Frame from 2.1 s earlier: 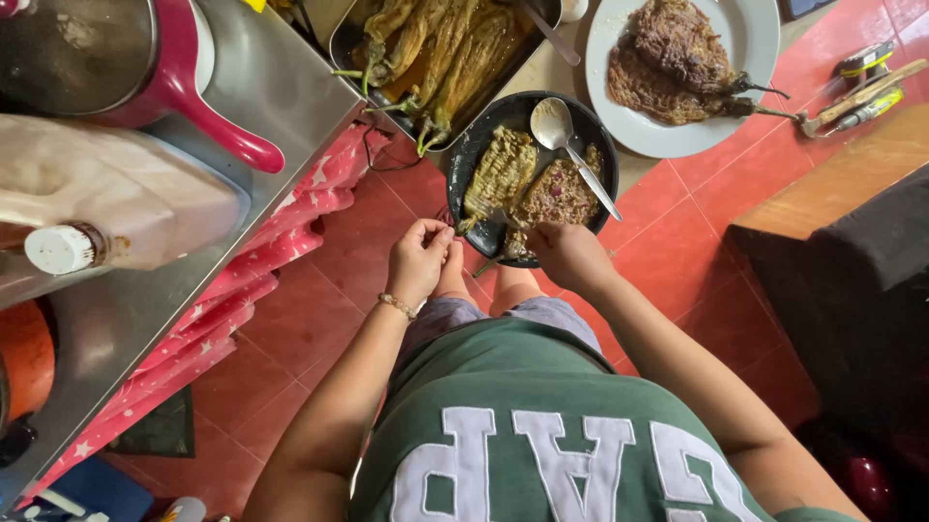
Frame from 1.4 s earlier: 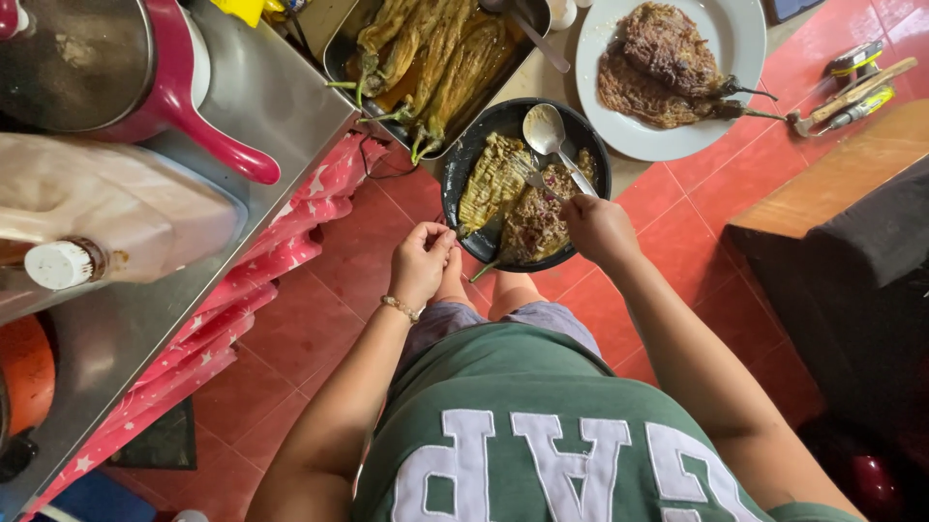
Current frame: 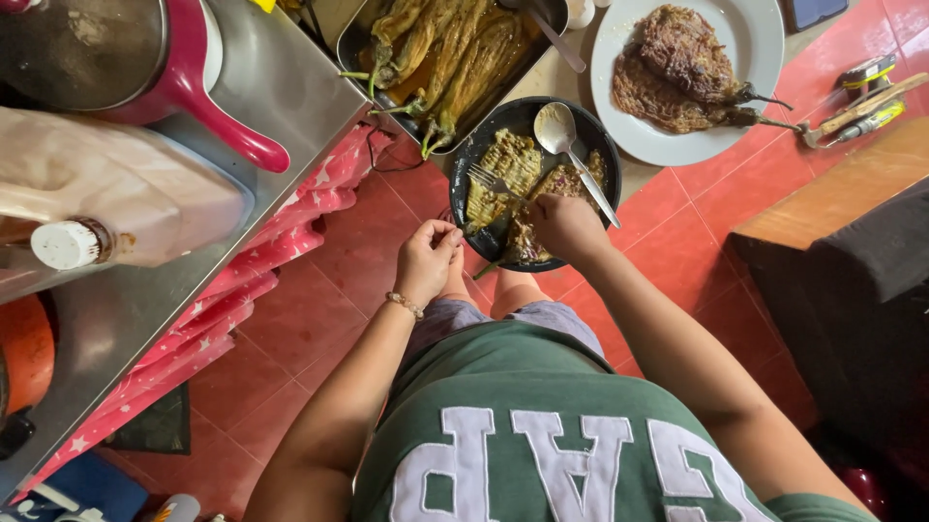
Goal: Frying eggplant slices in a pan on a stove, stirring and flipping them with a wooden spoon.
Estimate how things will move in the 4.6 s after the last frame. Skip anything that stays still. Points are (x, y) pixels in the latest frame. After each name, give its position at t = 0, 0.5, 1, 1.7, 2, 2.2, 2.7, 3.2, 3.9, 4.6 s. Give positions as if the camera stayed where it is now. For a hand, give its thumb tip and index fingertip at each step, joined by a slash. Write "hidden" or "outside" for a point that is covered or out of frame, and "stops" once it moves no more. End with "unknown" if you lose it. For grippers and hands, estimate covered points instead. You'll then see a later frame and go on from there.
metal fork: (505, 190) (532, 209) (555, 163) (559, 171) (561, 175) (563, 166) (564, 163) (553, 172) stops
right hand: (530, 209)/(541, 224) (553, 228)/(563, 239) (562, 178)/(572, 185) (578, 196)/(574, 185) (586, 206)/(581, 194) (588, 199)/(586, 190) (587, 195)/(586, 185) (571, 196)/(569, 187) stops

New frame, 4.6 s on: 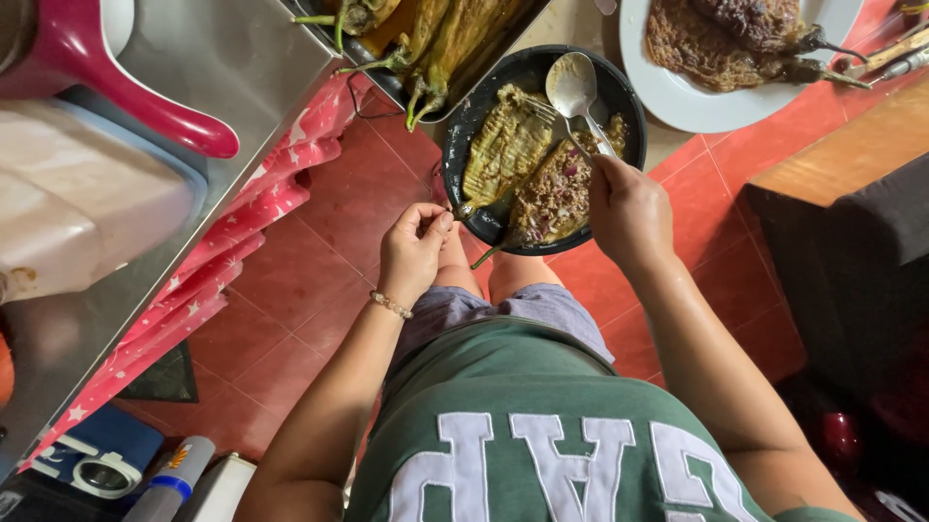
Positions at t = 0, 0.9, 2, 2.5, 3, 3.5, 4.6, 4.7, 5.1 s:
metal fork: (575, 141) (560, 131) (565, 167) (576, 191) (576, 191) (576, 191) hidden hidden hidden
left hand: (445, 216)/(446, 216) (455, 218)/(453, 218) (462, 217)/(458, 217) (459, 204)/(454, 206) (484, 192)/(479, 193) outside outside outside unknown
right hand: (594, 173)/(591, 162) (595, 171)/(580, 153) (596, 198)/(590, 182) (588, 240)/(606, 229) (679, 248)/(698, 228) outside unknown

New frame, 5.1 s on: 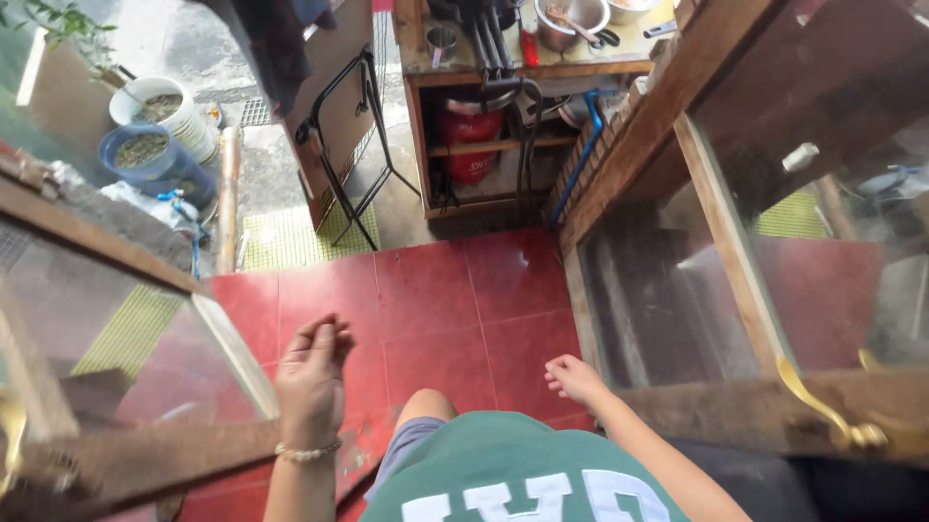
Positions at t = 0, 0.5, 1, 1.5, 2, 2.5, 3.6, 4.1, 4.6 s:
wooden spatula: (573, 26) (573, 26) (573, 26) (588, 18) (603, 6) outside outside outside outside
left hand: (327, 327)/(331, 319) (346, 28)/(330, 11) (428, 24)/(403, 27) outside outside outside outside outside outside
right hand: (551, 367)/(549, 374) (556, 244)/(555, 250) (577, 22)/outside (608, 5)/(603, 8) outside outside outside stops

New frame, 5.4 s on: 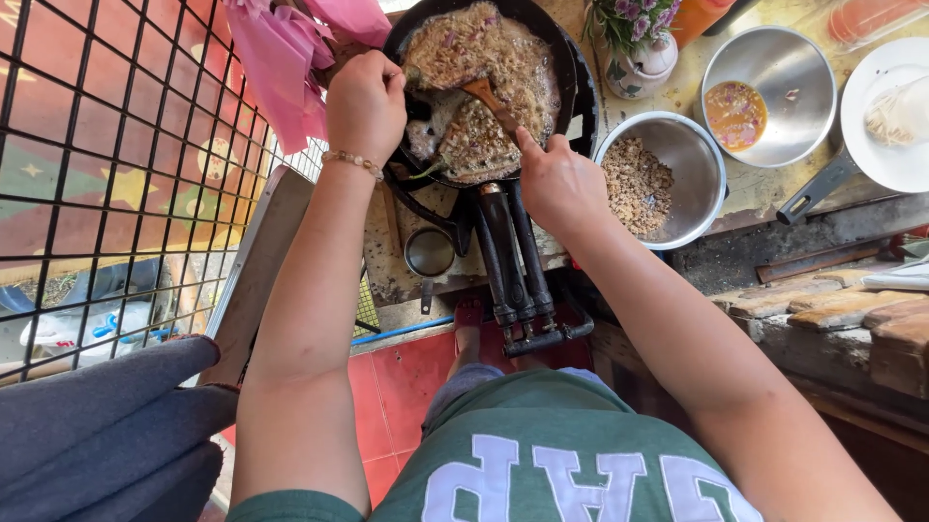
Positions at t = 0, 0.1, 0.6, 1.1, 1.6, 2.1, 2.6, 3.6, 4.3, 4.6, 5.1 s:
wooden spatula: (502, 113) (504, 116) (510, 108) (525, 119) (583, 168) (540, 183) (527, 192) (532, 184) (575, 177) (582, 174) (575, 159)
large meat-topped eggplant omelette: (472, 46) (469, 46) (465, 44) (456, 50) (455, 69) stops
small meat-topped eggplant omelette: (480, 141) (480, 141) (480, 141) (480, 141) (480, 141) (492, 127) (498, 123) (508, 148) stops
left hand: (394, 74)/(398, 84) (389, 73)/(395, 83) (386, 73)/(389, 85) (380, 99)/(385, 110) (422, 183)/(398, 212) (423, 177)/(411, 193) (425, 148)/(421, 170) (360, 304)/(377, 287) (442, 372)/(436, 364) (454, 369)/(451, 362) (549, 255)/(559, 254)
right hand: (524, 158)/(523, 126) (527, 157)/(526, 128) (530, 149)/(530, 121) (551, 149)/(548, 124) (647, 185)/(629, 172) (587, 209)/(586, 201) (564, 228)/(558, 209) (566, 236)/(561, 202) (605, 211)/(601, 188) (620, 208)/(608, 182) (614, 199)/(600, 172)

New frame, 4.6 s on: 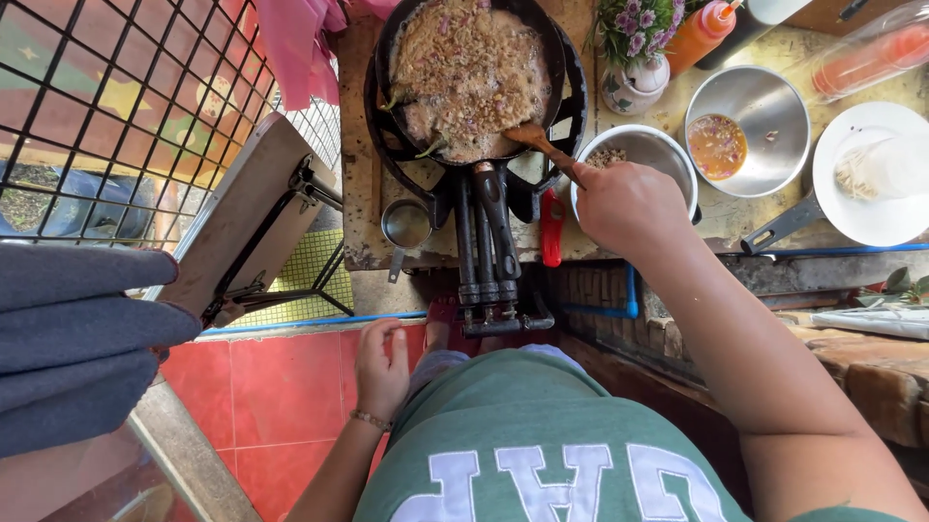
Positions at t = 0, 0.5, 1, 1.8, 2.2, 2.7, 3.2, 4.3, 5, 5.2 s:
wooden spatula: (552, 152) (548, 140) (549, 137) (550, 121) (552, 152) (564, 152) (551, 172) (553, 172) (553, 182) (551, 181)
left hand: (405, 329)/(404, 323) (514, 234)/(525, 235) (512, 235)/(522, 236) (508, 235)/(519, 237) (507, 237)/(518, 240) (475, 284)/(474, 285) (475, 325)/(461, 319) (474, 280)/(457, 282) (431, 173)/(421, 163) (428, 155)/(422, 152)
right hand: (580, 188)/(576, 166) (578, 182)/(572, 158) (584, 181)/(575, 154) (583, 167)/(574, 139) (596, 183)/(586, 161) (623, 211)/(611, 189) (603, 234)/(595, 211) (603, 237)/(595, 214) (598, 235)/(595, 208) (592, 225)/(589, 200)

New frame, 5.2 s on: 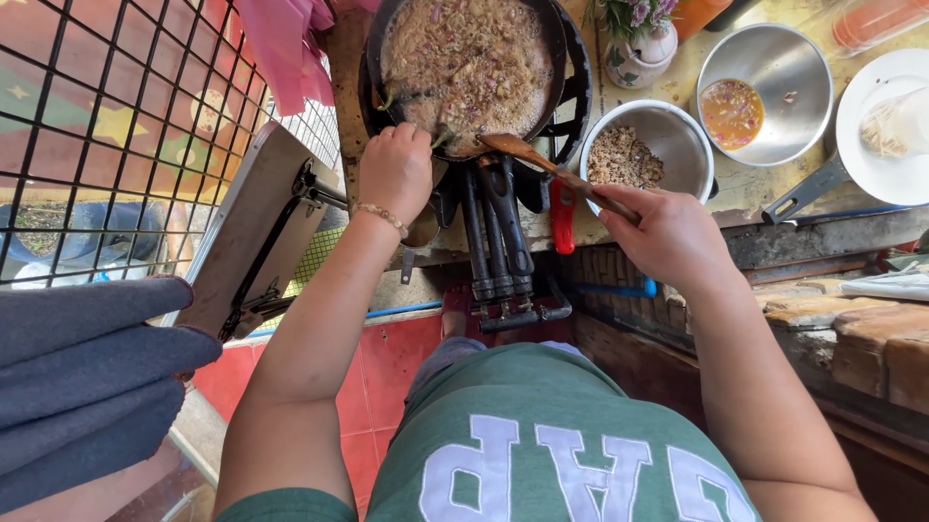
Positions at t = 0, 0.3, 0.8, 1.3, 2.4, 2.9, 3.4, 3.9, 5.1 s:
wooden spatula: (559, 173) (537, 169) (511, 154) (507, 132) (521, 148) (519, 130) (520, 134) (510, 166) (518, 148)
small meat-topped eggplant omelette: (483, 101) (483, 89) (487, 71) (475, 49) (474, 56) (468, 49) (473, 54) (450, 76) (485, 59)
left hand: (428, 152)/(421, 150) (421, 105)/(430, 115) (437, 74)/(443, 90) (447, 67)/(446, 83) (460, 82)/(454, 99) (466, 89)/(460, 100) (464, 103)/(454, 110) (439, 133)/(424, 138) outside/(475, 18)
right hand: (605, 216)/(600, 189) (581, 203)/(572, 182) (525, 209)/(531, 174) (515, 184)/(522, 152) (528, 204)/(538, 169) (524, 186)/(534, 151) (532, 190)/(538, 155) (526, 223)/(529, 184) (546, 186)/(538, 163)

